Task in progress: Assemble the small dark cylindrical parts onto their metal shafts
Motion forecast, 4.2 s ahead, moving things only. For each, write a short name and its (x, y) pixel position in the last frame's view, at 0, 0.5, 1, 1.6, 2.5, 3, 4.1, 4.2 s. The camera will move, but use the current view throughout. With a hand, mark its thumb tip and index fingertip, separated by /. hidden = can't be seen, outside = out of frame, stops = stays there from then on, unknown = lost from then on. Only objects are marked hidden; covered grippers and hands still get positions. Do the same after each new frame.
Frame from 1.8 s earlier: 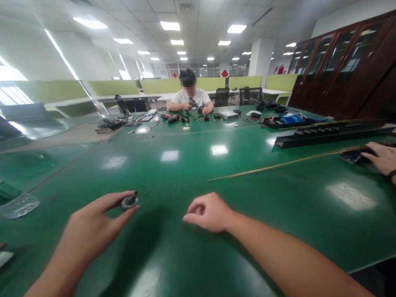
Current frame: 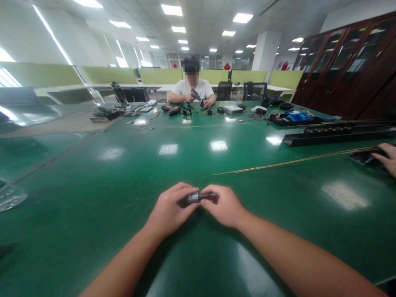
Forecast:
dark cylindrical part with metal shaft: (194, 198) (195, 199) (195, 200) (194, 200) (193, 199) (192, 198) (187, 196) (186, 196)
left hand: (198, 201)/(201, 193) (197, 202)/(202, 194) (197, 203)/(201, 194) (197, 203)/(201, 195) (194, 202)/(198, 194) (193, 202)/(197, 194) (189, 199)/(192, 191) (189, 200)/(192, 191)

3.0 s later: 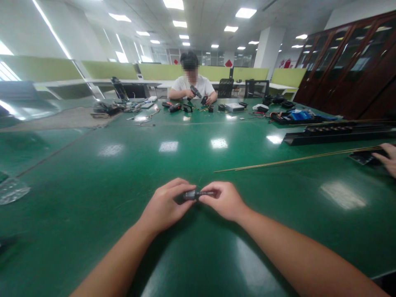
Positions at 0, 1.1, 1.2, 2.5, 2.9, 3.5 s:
right hand: (200, 199)/(200, 195) (202, 194)/(203, 192) (202, 194)/(203, 192) (212, 174)/(212, 191) (210, 178)/(212, 195) (197, 199)/(207, 206)

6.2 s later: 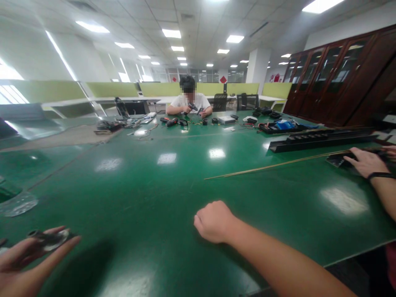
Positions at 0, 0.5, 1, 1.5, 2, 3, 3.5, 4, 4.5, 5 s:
dark cylindrical part with metal shaft: hidden (188, 198) (193, 207) (194, 206) (194, 206) (193, 207) (192, 206) (191, 206) (190, 206) (189, 204)
right hand: (196, 218)/(204, 224) (201, 214)/(207, 215) (204, 214)/(202, 206) (203, 210)/(200, 206) (203, 210)/(202, 207) (203, 211)/(203, 208) (203, 210)/(203, 207) (202, 208)/(203, 206) (203, 208)/(204, 205) (204, 206)/(205, 203)

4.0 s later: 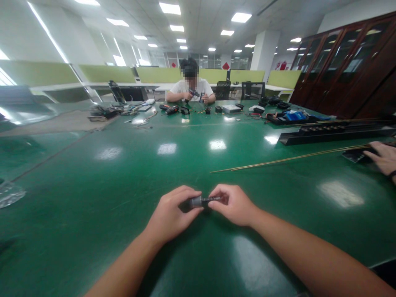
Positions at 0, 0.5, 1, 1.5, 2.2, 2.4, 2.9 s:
dark cylindrical part with metal shaft: (197, 202) (196, 202) (194, 200) (193, 197) stops
left hand: (201, 206)/(203, 197) (200, 205)/(202, 196) (197, 204)/(200, 194) (196, 203)/(199, 191) stops

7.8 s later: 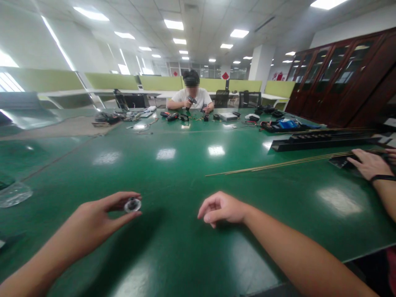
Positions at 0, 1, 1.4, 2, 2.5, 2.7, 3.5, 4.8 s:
dark cylindrical part with metal shaft: (132, 205) (190, 201) (193, 201) (194, 203) (193, 203) (193, 204) (193, 203) (191, 201)
left hand: (140, 212)/(137, 199) (194, 206)/(196, 196) (195, 208)/(197, 196) (198, 209)/(198, 199) (198, 209)/(199, 200) (197, 210)/(198, 199) (197, 210)/(198, 199) (195, 207)/(195, 197)
right hand: (203, 223)/(200, 219) (205, 209)/(203, 199) (204, 211)/(200, 198) (202, 205)/(199, 204) (202, 207)/(200, 205) (203, 207)/(200, 205) (204, 208)/(201, 204) (204, 205)/(204, 202)

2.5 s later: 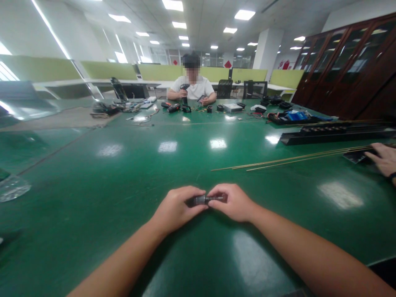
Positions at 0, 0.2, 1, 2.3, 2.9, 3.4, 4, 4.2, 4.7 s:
dark cylindrical part with metal shaft: (200, 200) (200, 200) (200, 199) (198, 198) (196, 197) (195, 197) stops
left hand: (205, 206)/(206, 196) (205, 207)/(205, 196) (205, 207)/(205, 196) (203, 204)/(203, 194) (201, 202)/(201, 193) stops
right hand: (210, 204)/(207, 201) (211, 204)/(208, 201) (212, 205)/(209, 201) (212, 202)/(212, 199) (213, 201)/(213, 197) stops

